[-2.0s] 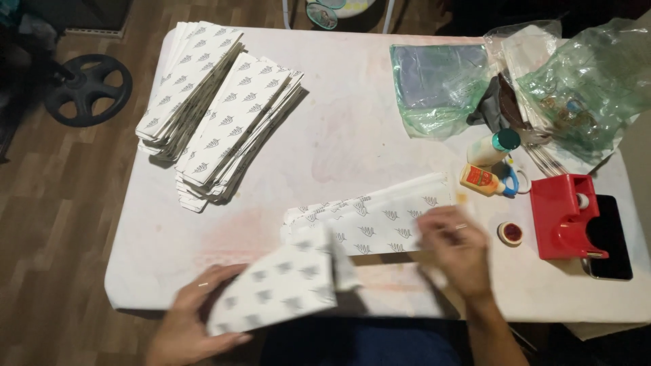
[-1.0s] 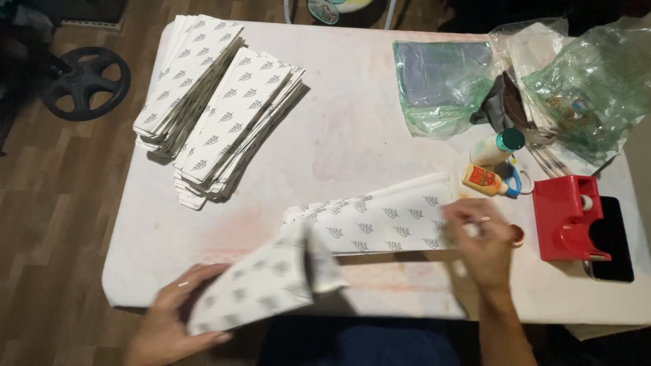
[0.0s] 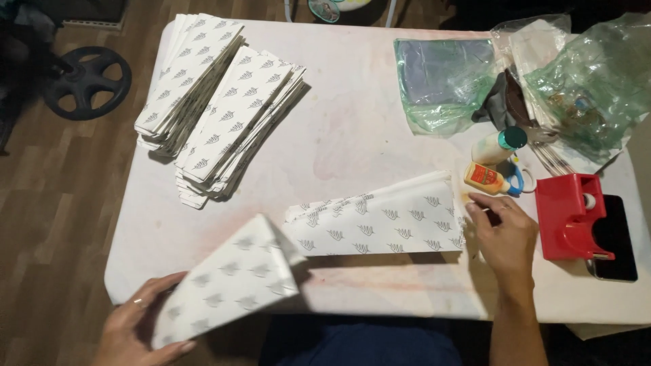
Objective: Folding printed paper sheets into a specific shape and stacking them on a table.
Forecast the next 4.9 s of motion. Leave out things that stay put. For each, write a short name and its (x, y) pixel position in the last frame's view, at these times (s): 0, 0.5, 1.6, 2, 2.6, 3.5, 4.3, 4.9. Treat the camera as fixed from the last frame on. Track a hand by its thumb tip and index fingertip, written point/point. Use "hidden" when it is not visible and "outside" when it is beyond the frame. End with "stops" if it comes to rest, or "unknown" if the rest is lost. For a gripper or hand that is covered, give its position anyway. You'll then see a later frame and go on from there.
bundle of leaf-print paper sheets: (232, 282) (335, 279) (331, 281) (211, 286) (339, 280) (325, 276) (224, 281) (315, 280)
leaf-print paper sheet: hidden hidden (407, 276) (385, 231) (387, 217) hidden hidden hidden
left hand: (196, 343)/(183, 275) (296, 323)/(297, 252) (294, 324)/(295, 253) (181, 345)/(171, 282) (299, 319)/(299, 252) (291, 320)/(289, 251) (190, 343)/(178, 279) (288, 318)/(285, 254)
right hand: (471, 205)/(473, 193) (402, 249)/(398, 234) (403, 248)/(398, 235) (465, 213)/(459, 204) (407, 250)/(401, 237) (388, 253)/(389, 245) (480, 205)/(476, 192) (418, 246)/(411, 237)

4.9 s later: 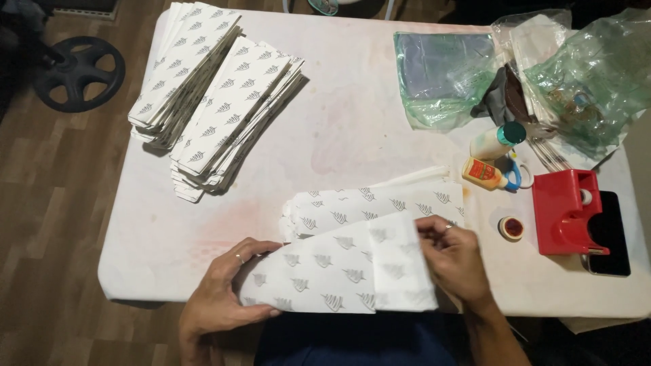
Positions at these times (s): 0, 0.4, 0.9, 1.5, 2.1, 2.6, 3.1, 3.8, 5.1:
bundle of leaf-print paper sheets: (310, 272) (217, 282) (185, 184) (355, 222) (371, 218) hidden hidden hidden hidden
stack of leaf-print paper sheets: (371, 203) (371, 203) (371, 203) (376, 210) (379, 213) (381, 220) (380, 220) (370, 205) (370, 205)
leaf-print paper sheet: (402, 262) (371, 234) (432, 226) (452, 204) (490, 191) (465, 186) (468, 191) (375, 237) (348, 257)
left hand: (283, 310)/(280, 247) (197, 325)/(193, 265) (198, 267)/(150, 229) (323, 252)/(334, 172) (394, 259)/(353, 171) (377, 245)/(368, 242) (376, 229)/(373, 231) (337, 273)/(361, 210) (324, 288)/(319, 231)
right hand: (414, 239)/(407, 230) (454, 222)/(451, 199) (520, 232)/(524, 198) (507, 224)/(511, 196) (558, 227)/(563, 188) (537, 221)/(546, 188) (538, 226)/(546, 195) (454, 228)/(462, 208) (416, 228)/(421, 214)

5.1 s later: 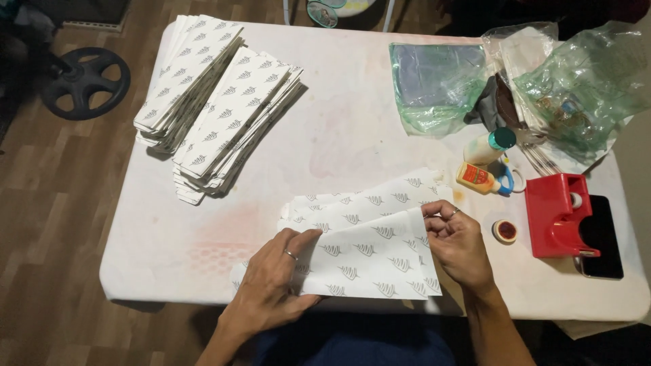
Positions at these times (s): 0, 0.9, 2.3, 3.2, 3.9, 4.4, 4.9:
leaf-print paper sheet: (346, 259) (349, 239) (371, 217) hidden hidden hidden hidden
bundle of leaf-print paper sheets: (231, 112) (231, 112) (231, 112) (231, 112) (231, 112) (232, 108) (267, 128)
left hand: (322, 290)/(318, 234) (307, 268)/(311, 216) (337, 250)/(352, 183) (360, 224)/(353, 192) (317, 219)/(295, 191) (254, 132)/(215, 109) (263, 159)/(249, 114)
right hand: (413, 231)/(418, 217) (443, 208)/(437, 185) (412, 239)/(364, 184) (370, 223)/(366, 193) (420, 218)/(446, 181) (363, 235)/(359, 198) (416, 186)/(411, 162)

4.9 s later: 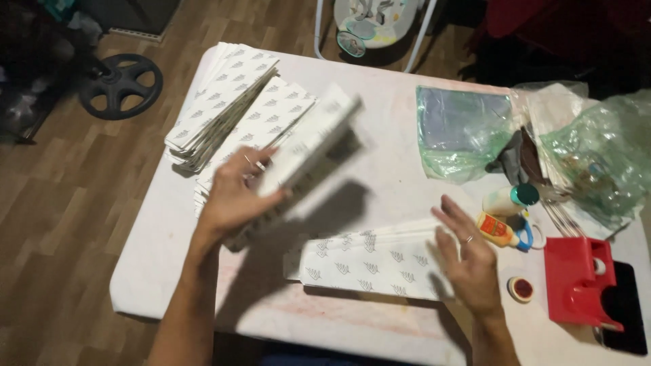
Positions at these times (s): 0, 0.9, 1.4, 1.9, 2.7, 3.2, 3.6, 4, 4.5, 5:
bundle of leaf-print paper sheets: (295, 163) (239, 282) (351, 291) (245, 300) (351, 295) (358, 295) (302, 302) (285, 298) (346, 305) (227, 302)
leaf-print paper sheet: hidden (388, 264) (390, 249) hidden hidden hidden hidden hidden hidden hidden
leaf-print paper sheet: hidden hidden hidden (394, 274) (380, 249) (380, 249) (380, 249) hidden hidden hidden
leaf-print paper sheet: hidden hidden hidden hidden hidden hidden (418, 278) (387, 253) (387, 253) hidden
left hand: (287, 191)/(278, 147) (200, 328)/(200, 276) (312, 332)/(316, 276) (208, 349)/(205, 295) (314, 336)/(316, 278) (322, 336)/(324, 276) (257, 338)/(261, 284) (250, 344)/(248, 288) (295, 339)/(309, 286) (187, 357)/(183, 300)
right hand: (436, 236)/(432, 210) (460, 270)/(462, 260) (406, 285)/(406, 278) (462, 275)/(458, 264) (410, 290)/(406, 277) (417, 286)/(417, 271) (451, 281)/(451, 265) (459, 271)/(454, 266) (419, 298)/(420, 281) (488, 264)/(487, 253)

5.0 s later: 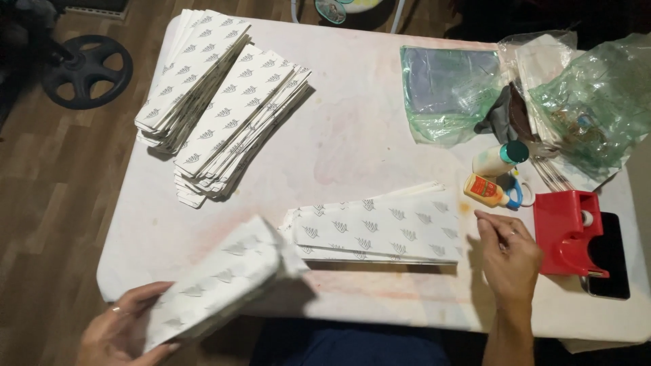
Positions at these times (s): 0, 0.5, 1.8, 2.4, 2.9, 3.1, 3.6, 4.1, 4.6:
bundle of leaf-print paper sheets: (219, 285) (331, 278) (378, 229) (360, 258) (214, 258) (191, 253) (353, 263) (247, 260) (364, 242)
leaf-print paper sheet: hidden hidden hidden (395, 254) (372, 224) (368, 234) (367, 219) hidden hidden
left hand: (184, 341)/(173, 286) (286, 317)/(293, 265) (363, 268)/(365, 205) (342, 305)/(349, 230) (202, 323)/(163, 249) (187, 320)/(144, 253) (326, 308)/(325, 245) (229, 304)/(211, 240) (332, 288)/(333, 208)
right hand: (479, 225)/(477, 215) (408, 265)/(404, 251) unknown

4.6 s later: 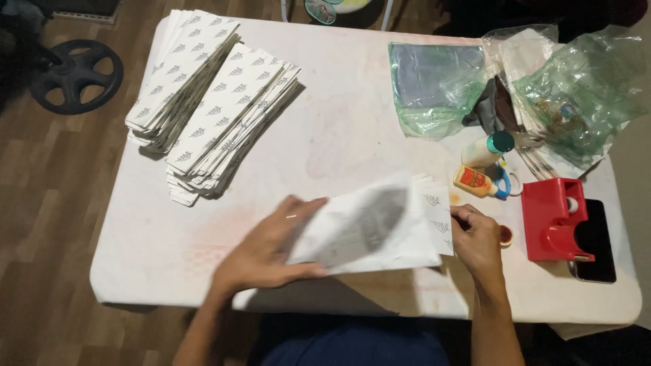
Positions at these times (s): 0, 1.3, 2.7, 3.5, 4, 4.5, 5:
stack of leaf-print paper sheets: hidden (342, 222) (365, 211) stops
bundle of leaf-print paper sheets: (226, 110) (226, 110) (237, 119) (316, 253) (271, 258) (331, 264) (222, 272)
leaf-print paper sheet: hidden hidden hidden (408, 230) (378, 216) (368, 211) hidden
left hand: (325, 277)/(325, 199) (356, 233)/(356, 197) (238, 154)/(206, 109) (272, 295)/(268, 231) (226, 316)/(217, 252) (293, 311)/(288, 240) (192, 334)/(173, 262)
right hand: (446, 215)/(440, 208) (368, 234)/(358, 199) (453, 206)/(458, 182) (424, 228)/(428, 214) (435, 215)/(431, 209) (407, 244)/(406, 228) (453, 213)/(454, 204)

